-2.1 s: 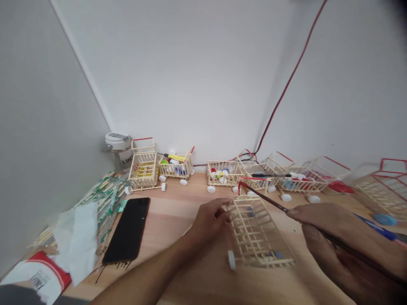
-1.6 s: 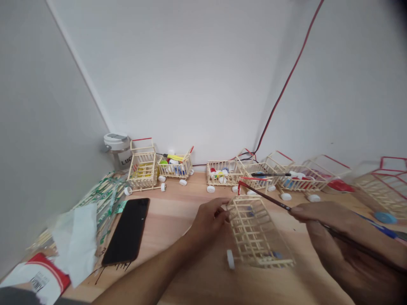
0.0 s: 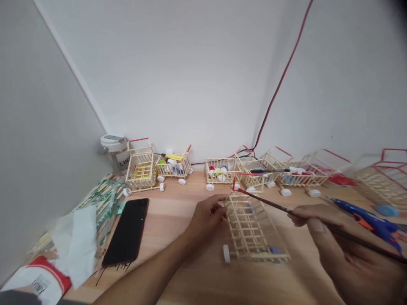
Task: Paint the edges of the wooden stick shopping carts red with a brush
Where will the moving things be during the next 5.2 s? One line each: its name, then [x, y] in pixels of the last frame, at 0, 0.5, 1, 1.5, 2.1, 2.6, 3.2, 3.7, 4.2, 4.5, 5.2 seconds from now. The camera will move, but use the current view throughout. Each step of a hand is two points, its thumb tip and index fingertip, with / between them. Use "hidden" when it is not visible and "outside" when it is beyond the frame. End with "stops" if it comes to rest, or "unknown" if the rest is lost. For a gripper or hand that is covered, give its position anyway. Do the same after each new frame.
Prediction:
long thin paintbrush: [310, 220] [315, 222] [330, 228] [353, 229] [348, 232] [348, 234] [353, 219] [355, 221] [349, 231] [324, 224] [318, 230]
right hand: [311, 219]/[298, 218] [314, 221]/[301, 218] [330, 226]/[319, 222] [349, 227]/[336, 219] [338, 226]/[330, 221] [334, 228]/[324, 222] [338, 217]/[333, 208] [339, 218]/[335, 209] [333, 225]/[329, 218] [302, 216]/[295, 210] [291, 221]/[284, 212]

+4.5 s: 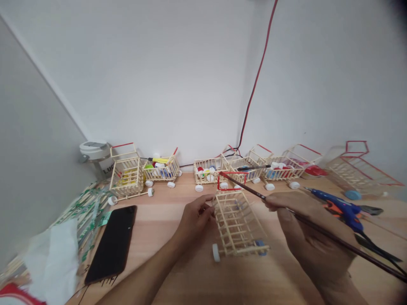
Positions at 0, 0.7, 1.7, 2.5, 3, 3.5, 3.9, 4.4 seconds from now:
long thin paintbrush: [294, 215] [289, 221] [318, 225] [316, 223] [325, 212] [315, 215] [289, 226] [283, 210]
right hand: [277, 209]/[270, 204] [269, 215]/[260, 208] [303, 220]/[294, 215] [310, 218]/[300, 218] [332, 207]/[322, 210] [317, 211]/[307, 214] [277, 221]/[271, 219] [267, 208]/[260, 206]

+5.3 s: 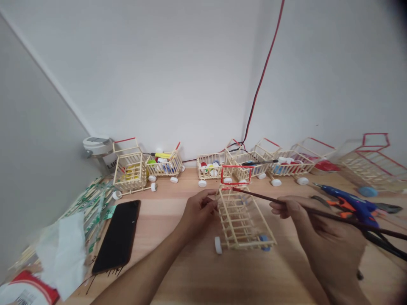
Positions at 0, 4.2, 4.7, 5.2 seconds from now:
long thin paintbrush: [308, 210] outside [322, 224] [318, 222]
right hand: [288, 204]/[280, 203] outside [308, 223]/[297, 215] [304, 220]/[293, 211]

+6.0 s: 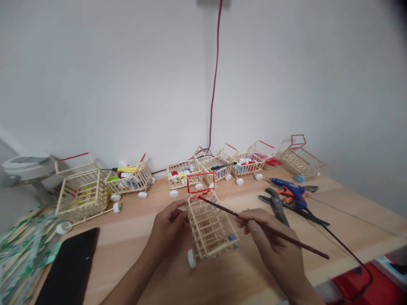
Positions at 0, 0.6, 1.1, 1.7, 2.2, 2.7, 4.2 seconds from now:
long thin paintbrush: [258, 224] [252, 229] [259, 222] [262, 222] [248, 220] [260, 214] [250, 228]
right hand: [250, 223]/[241, 217] [238, 227]/[232, 219] [247, 224]/[240, 216] [256, 224]/[248, 218] [236, 219]/[228, 214] [256, 216]/[248, 210] [236, 227]/[230, 218]

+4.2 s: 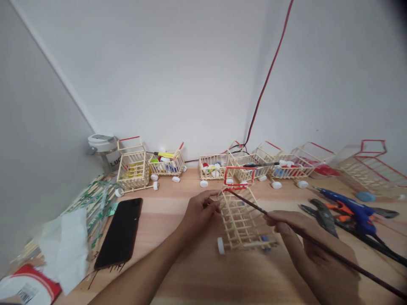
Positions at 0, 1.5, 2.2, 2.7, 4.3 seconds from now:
long thin paintbrush: [299, 231] [301, 231] [306, 234] hidden [305, 248]
right hand: [280, 227]/[273, 216] [285, 228]/[275, 222] [291, 232]/[282, 226] unknown

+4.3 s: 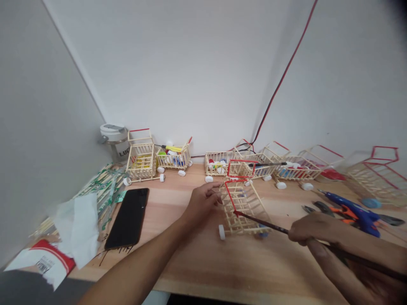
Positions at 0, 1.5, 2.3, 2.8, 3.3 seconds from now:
long thin paintbrush: [312, 241] hidden hidden [321, 224] [323, 237]

